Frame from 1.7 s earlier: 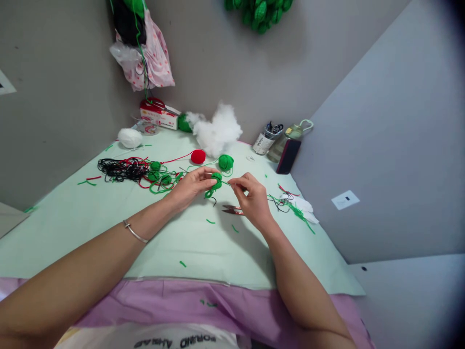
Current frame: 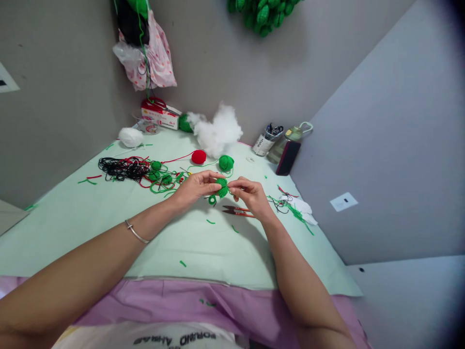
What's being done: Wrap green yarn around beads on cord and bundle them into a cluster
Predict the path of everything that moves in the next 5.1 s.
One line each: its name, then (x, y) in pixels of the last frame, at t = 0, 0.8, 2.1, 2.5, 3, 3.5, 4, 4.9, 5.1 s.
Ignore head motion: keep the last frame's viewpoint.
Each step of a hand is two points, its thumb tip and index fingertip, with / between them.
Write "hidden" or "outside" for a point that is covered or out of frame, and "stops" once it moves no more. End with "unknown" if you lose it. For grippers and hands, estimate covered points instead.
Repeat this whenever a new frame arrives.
green yarn ornament with loop: (221, 188) (220, 195) (218, 192) (218, 193) (219, 191) (217, 200) (220, 202) (222, 199) (217, 193)
left hand: (223, 186)/(224, 180) (226, 192)/(228, 194) (223, 184)/(224, 191) (223, 183)/(220, 191) (225, 184)/(225, 184) (227, 196)/(224, 191) (228, 201)/(229, 198) (227, 191)/(225, 190) (222, 186)/(222, 186)
right hand: (229, 190)/(227, 189) (230, 185)/(226, 185) (239, 180)/(238, 180) (225, 192)/(223, 196) (236, 181)/(235, 181) (225, 189)/(225, 189) (234, 182)/(233, 181) (236, 181)/(229, 182) (243, 176)/(238, 174)

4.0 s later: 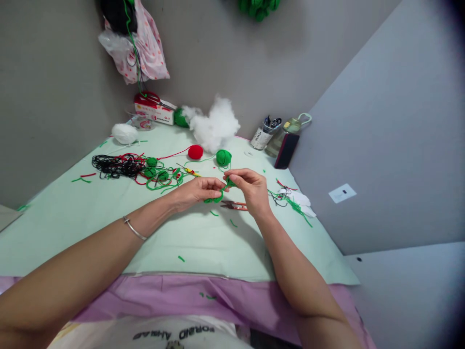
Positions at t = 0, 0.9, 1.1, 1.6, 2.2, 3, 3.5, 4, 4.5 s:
green yarn ornament with loop: (217, 197) (218, 193) (213, 187) (215, 180) (214, 180) (217, 181) (218, 183) (215, 188) (217, 199)
left hand: (224, 195)/(225, 192) (223, 185)/(221, 185) (219, 180)/(218, 180) (213, 172)/(220, 174) (214, 172)/(220, 172) (220, 179)/(222, 170) (223, 186)/(223, 176) (222, 190)/(222, 182) (225, 197)/(229, 195)
right hand: (230, 176)/(229, 175) (232, 174)/(225, 175) (239, 169)/(234, 168) (231, 176)/(229, 178) (229, 181)/(224, 184) (227, 180)/(225, 181) (224, 181)/(227, 184) (224, 180)/(222, 181) (229, 173)/(230, 181)

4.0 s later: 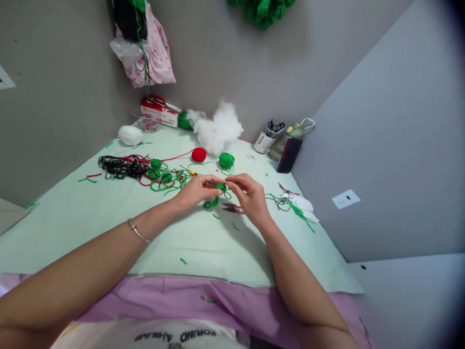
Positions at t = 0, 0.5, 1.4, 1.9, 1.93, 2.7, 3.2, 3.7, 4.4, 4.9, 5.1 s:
green yarn ornament with loop: (219, 191) (221, 202) (218, 186) (217, 186) (217, 186) (217, 183) (217, 182) (220, 188) (223, 199) (225, 206) (224, 201)
left hand: (226, 194)/(226, 186) (228, 201)/(232, 199) (222, 187)/(223, 176) (222, 187)/(222, 176) (222, 188)/(221, 176) (223, 184)/(216, 175) (224, 185)/(213, 176) (226, 190)/(219, 181) (228, 202)/(225, 192) (230, 207)/(225, 197) (229, 202)/(223, 193)
right hand: (228, 184)/(226, 185) (233, 177)/(234, 184) (233, 184)/(228, 185) (229, 190)/(225, 193) (229, 190)/(225, 193) (225, 186)/(222, 186) (222, 184)/(224, 188) (226, 183)/(223, 179) (236, 182)/(234, 188) (241, 178)/(237, 182) (229, 190)/(230, 194)

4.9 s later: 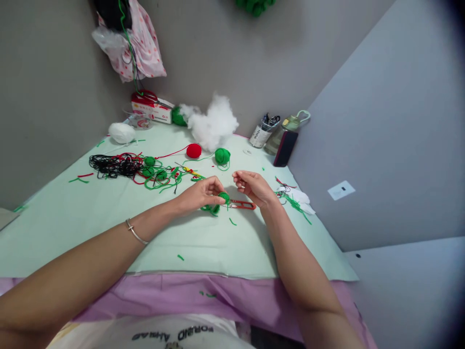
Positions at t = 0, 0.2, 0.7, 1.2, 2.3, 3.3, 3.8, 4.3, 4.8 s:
green yarn ornament with loop: (221, 201) (219, 196) (218, 200) (215, 195) (213, 197) (209, 187) (214, 187) (216, 188) (220, 192)
red thread snips: (240, 205) (240, 205) (240, 205) (240, 205) (240, 205) (233, 191) (224, 182) (225, 185) (238, 206)
left hand: (226, 202)/(221, 192) (224, 197)/(218, 188) (225, 199)/(230, 193) (221, 187)/(224, 186) (221, 186)/(223, 187) (218, 182)/(219, 171) (219, 188)/(224, 173) (220, 191)/(224, 176) (221, 188)/(225, 179)
right hand: (236, 172)/(233, 176) (224, 185)/(225, 188) (235, 173)/(235, 175) (229, 183)/(227, 190) (238, 169)/(240, 181) (234, 195)/(236, 195) (225, 182)/(227, 193) (227, 184)/(226, 195) (236, 181)/(232, 180)

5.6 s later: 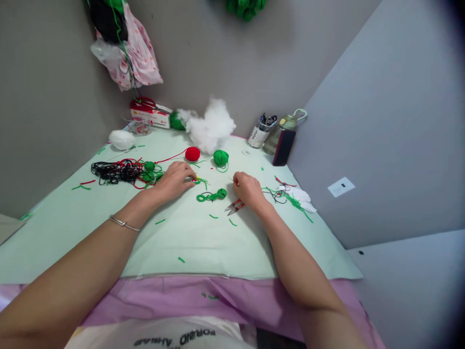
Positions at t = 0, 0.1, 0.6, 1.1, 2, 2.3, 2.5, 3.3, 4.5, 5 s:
small red and green yarn piece with tail: (167, 192) (168, 193) (173, 201) (174, 200) (196, 202) (203, 197) (197, 197) hidden hidden hidden
left hand: (197, 183)/(196, 181) (197, 182)/(198, 181) (200, 179)/(199, 180) (202, 178)/(199, 181) (212, 184)/(207, 187) (215, 186)/(210, 189) (215, 185)/(210, 187) (216, 188)/(213, 184) (217, 183)/(226, 180) (216, 184)/(225, 176)
right hand: (238, 183)/(233, 182) (237, 182)/(231, 178) (228, 175)/(230, 179) (226, 177)/(227, 180) (213, 191)/(214, 193) (214, 187)/(217, 191) (217, 185)/(219, 188) (233, 172)/(233, 177) (222, 177)/(221, 181) (221, 180)/(217, 183)

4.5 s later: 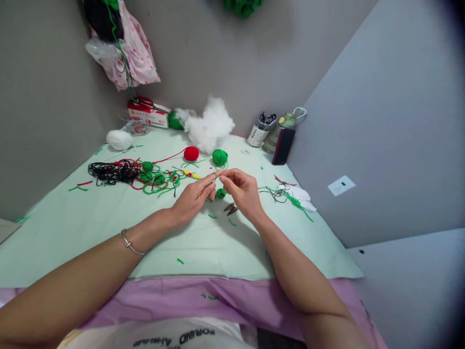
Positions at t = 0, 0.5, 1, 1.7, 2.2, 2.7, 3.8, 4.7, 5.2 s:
small red and green yarn piece with tail: hidden hidden hidden hidden hidden hidden (205, 190) (212, 179) (218, 190)
left hand: (216, 183)/(225, 180) (215, 184)/(224, 176) (214, 185)/(223, 179) (215, 186)/(224, 176) (214, 186)/(222, 178) (212, 185)/(223, 181) (211, 181)/(205, 184) (206, 177)/(206, 170) (219, 192)/(218, 190)
right hand: (220, 177)/(219, 181) (219, 180)/(216, 183) (220, 181)/(216, 184) (220, 182)/(216, 184) (220, 181)/(216, 183) (219, 180)/(218, 185) (219, 182)/(217, 192) (221, 180)/(219, 182) (231, 171)/(232, 173)

